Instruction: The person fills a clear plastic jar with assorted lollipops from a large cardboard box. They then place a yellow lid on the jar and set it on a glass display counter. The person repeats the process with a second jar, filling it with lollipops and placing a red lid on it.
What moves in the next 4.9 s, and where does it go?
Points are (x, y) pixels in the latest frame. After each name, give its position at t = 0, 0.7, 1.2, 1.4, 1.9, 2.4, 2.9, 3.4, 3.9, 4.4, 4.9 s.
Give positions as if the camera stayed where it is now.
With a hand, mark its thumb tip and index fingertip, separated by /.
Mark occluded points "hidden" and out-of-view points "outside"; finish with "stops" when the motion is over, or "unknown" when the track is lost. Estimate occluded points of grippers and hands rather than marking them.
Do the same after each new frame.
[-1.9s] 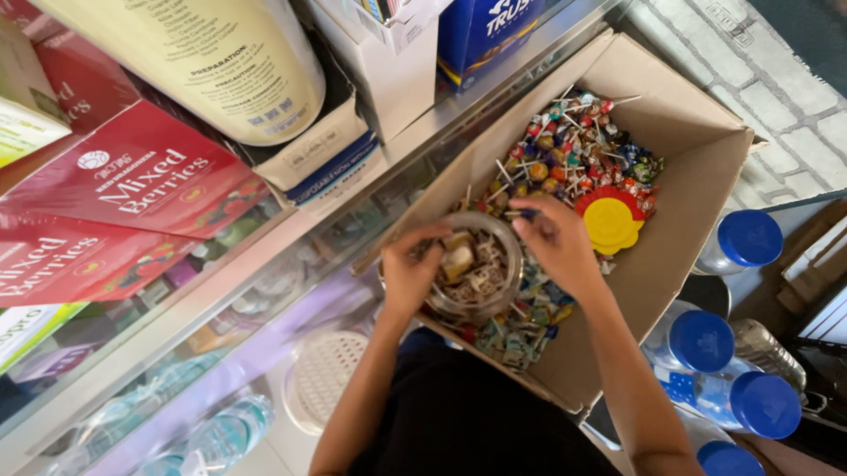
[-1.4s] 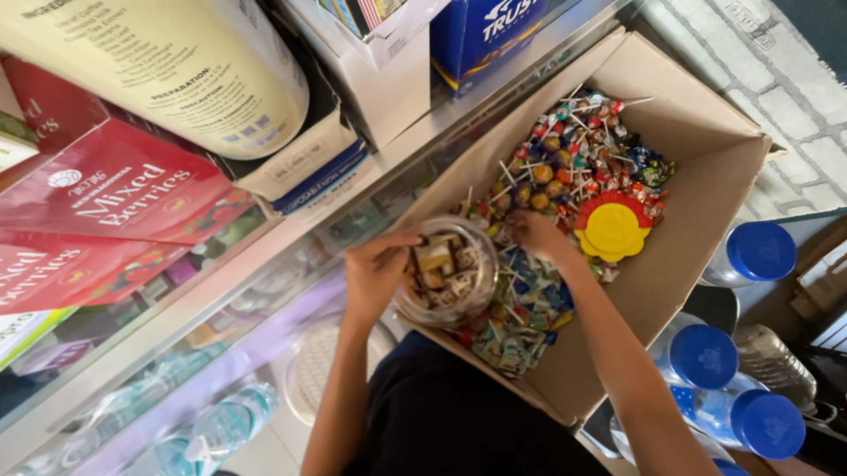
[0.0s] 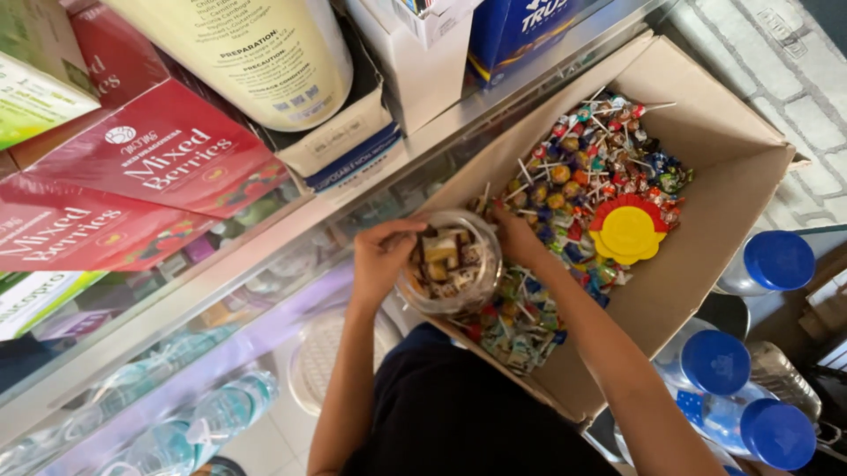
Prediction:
clear plastic jar with orange label: (449, 263) (484, 264) (483, 267) (486, 268) (526, 239) (582, 189) (599, 187) (592, 183) (594, 184) (598, 185) (587, 188)
brown and gold wrapped candy: hidden (544, 241) (510, 254) hidden hidden hidden hidden hidden hidden hidden hidden
left hand: (411, 235)/(422, 225) (459, 235)/(466, 220) (460, 237)/(470, 222) (456, 235)/(471, 222) (506, 200)/(512, 194) (565, 157)/(577, 153) (594, 154)/(608, 150) (587, 153)/(596, 148) (584, 154)/(592, 153) (588, 155)/(598, 148) (577, 158)/(585, 152)
right hand: (484, 239)/(487, 221) (530, 261)/(523, 208) (503, 282)/(493, 224) (497, 313)/(493, 265) (523, 297)/(525, 290) (578, 242)/(563, 226) (514, 256)/(501, 235) (485, 241)/(478, 216) (489, 241)/(486, 224) (558, 254)/(556, 244) (614, 207)/(640, 195)

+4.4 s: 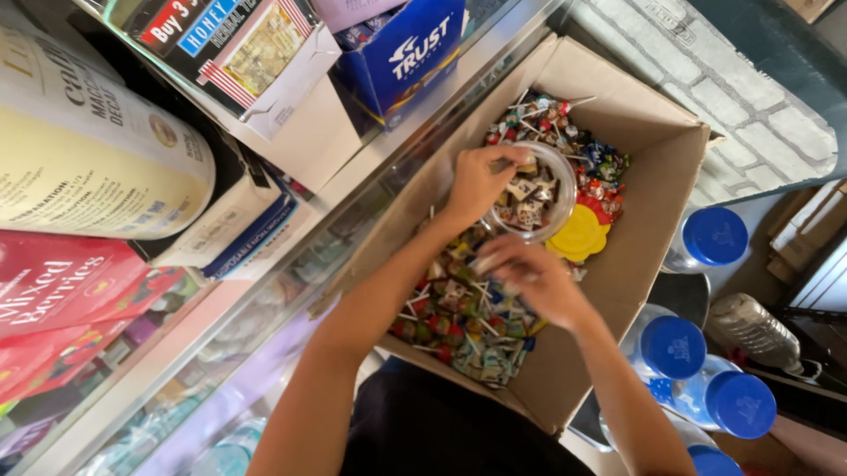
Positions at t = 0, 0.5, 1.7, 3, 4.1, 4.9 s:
clear plastic jar with orange label: (529, 192) (519, 197) (510, 198) (515, 201) stops
left hand: (514, 164)/(521, 156) (504, 169)/(510, 162) (495, 173)/(503, 170) (502, 173)/(508, 166) (501, 179)/(509, 172) (506, 181)/(509, 176)
right hand: (500, 271)/(496, 262) (548, 213)/(569, 198) (422, 284)/(411, 230) (527, 271)/(532, 258) (547, 225)/(540, 215) (452, 285)/(450, 282)

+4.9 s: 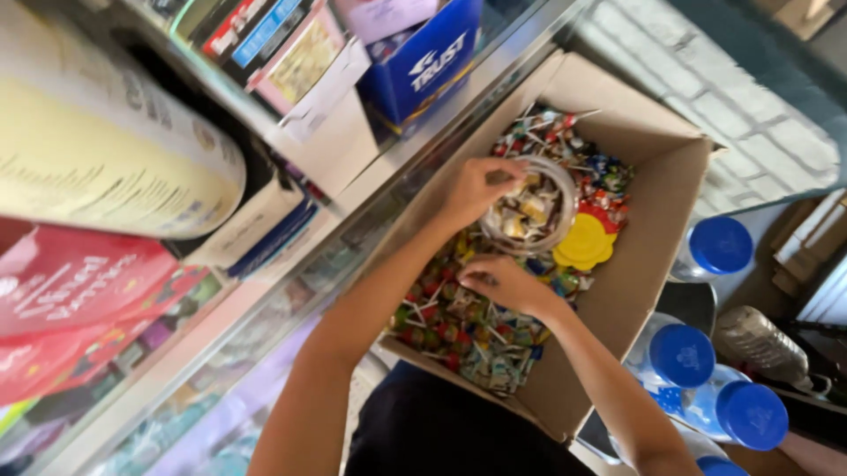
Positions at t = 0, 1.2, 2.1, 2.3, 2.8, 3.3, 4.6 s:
brown and gold wrapped candy: hidden (461, 285) (580, 212) (567, 205) hidden hidden hidden
right hand: (465, 282)/(462, 279) (453, 292)/(460, 274) (554, 215)/(574, 206) (556, 213)/(581, 190) (494, 271)/(488, 267) (472, 260)/(459, 240) (471, 311)/(461, 289)

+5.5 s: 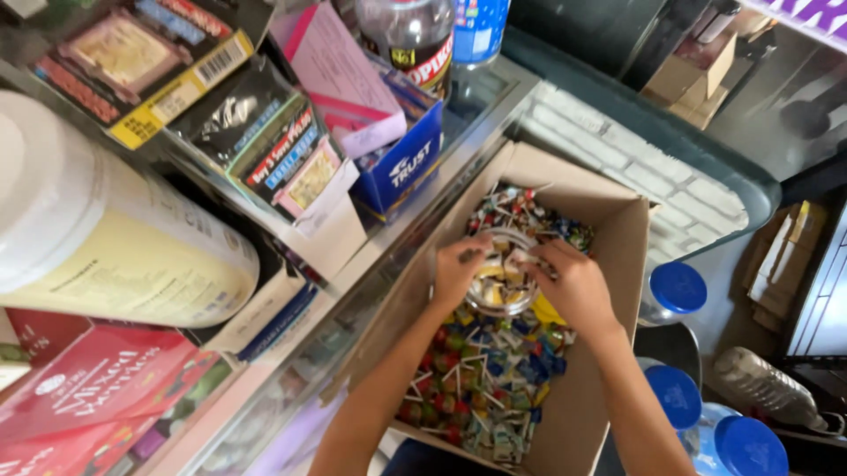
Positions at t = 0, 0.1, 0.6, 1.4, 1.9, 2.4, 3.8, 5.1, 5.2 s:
yellow lid with red handle: (547, 305) (547, 305) (547, 305) (550, 292) (583, 251) (506, 282) (515, 277) (515, 283) (517, 283)
left hand: (483, 252)/(488, 246) (482, 252)/(488, 246) (482, 255)/(483, 234) (500, 326)/(495, 231) (505, 310)/(493, 231) (499, 322)/(495, 240) (496, 316)/(489, 238) (497, 318)/(482, 239) (504, 318)/(487, 237)
right hand: (525, 267)/(533, 254) (523, 261)/(532, 246) (552, 228)/(550, 223) (530, 309)/(545, 257) (562, 254)/(603, 200) (520, 318)/(481, 274) (512, 328)/(464, 258) (501, 320)/(489, 245) (501, 319)/(493, 241)

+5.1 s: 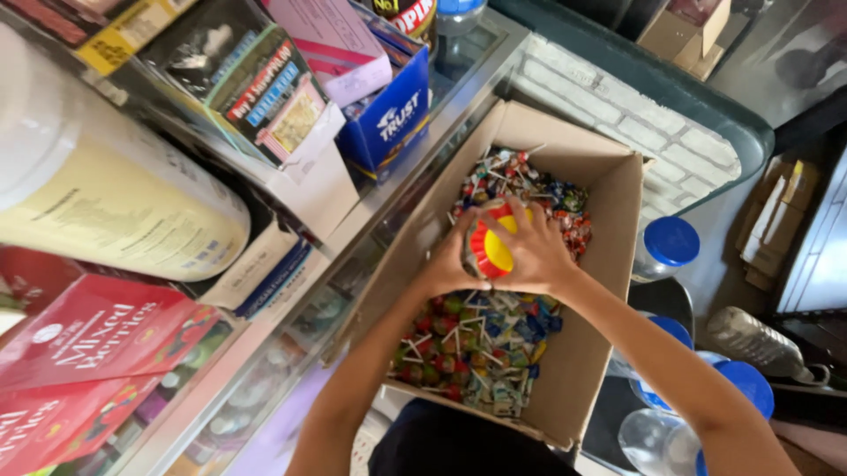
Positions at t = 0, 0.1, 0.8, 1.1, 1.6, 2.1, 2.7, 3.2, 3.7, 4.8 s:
clear plastic jar with orange label: (487, 249) (486, 248) (518, 231) (514, 245) (502, 251) (400, 335) outside outside outside hidden
yellow lid with red handle: (500, 239) (502, 238) (576, 179) (551, 151) (529, 146) (332, 236) outside outside hidden hidden
left hand: (488, 286)/(472, 208) (494, 285)/(477, 206) (443, 239)/(457, 217) (438, 234)/(469, 226) (431, 281)/(423, 235) (328, 394)/(316, 350) outside outside unknown
right hand: (492, 286)/(479, 212) (491, 286)/(483, 209) (566, 175)/(567, 131) (639, 240)/(586, 174) (572, 267)/(522, 240) (476, 348)/(443, 276) outside outside outside unknown

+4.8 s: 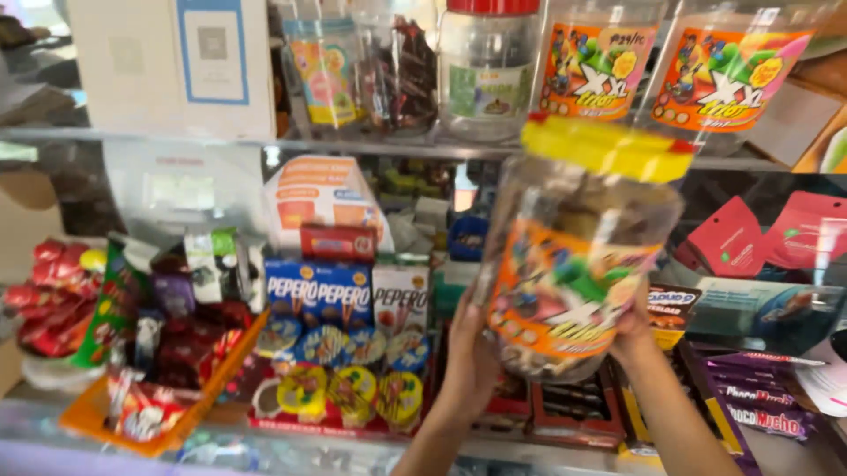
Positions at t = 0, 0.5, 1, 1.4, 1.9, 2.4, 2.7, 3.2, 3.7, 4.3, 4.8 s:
clear plastic jar with orange label: (572, 260) (493, 207) (456, 214) (435, 209) (419, 229) (420, 229) (433, 208) (478, 169) (495, 145) (486, 157) (481, 171)
yellow lid with red handle: (606, 147) (494, 111) (445, 127) (419, 121) (400, 145) (403, 147) (416, 123) (469, 76) (500, 66) (490, 90) (483, 105)
clear jar with red lid: (486, 66) (486, 66) (487, 93) (499, 97) (532, 135) (509, 277) (501, 285) (484, 336) stops
left hand: (485, 309)/(486, 278) (434, 240)/(461, 225) (410, 252)/(429, 236) (389, 249)/(409, 232) (377, 273)/(401, 254) (370, 273)/(401, 254) (377, 255)/(409, 236) (420, 209)/(453, 193) (436, 178)/(443, 166) (485, 210)/(444, 176) (474, 226)/(452, 196)
right hand: (625, 322)/(607, 255) (577, 133)/(570, 137) (459, 94)/(484, 60) (469, 101)/(504, 53) (527, 143)/(574, 108) (537, 296)/(561, 256) (532, 304)/(549, 262) (510, 234)/(545, 162) (505, 199)/(540, 143) (498, 209)/(521, 173) (496, 233)/(504, 214)

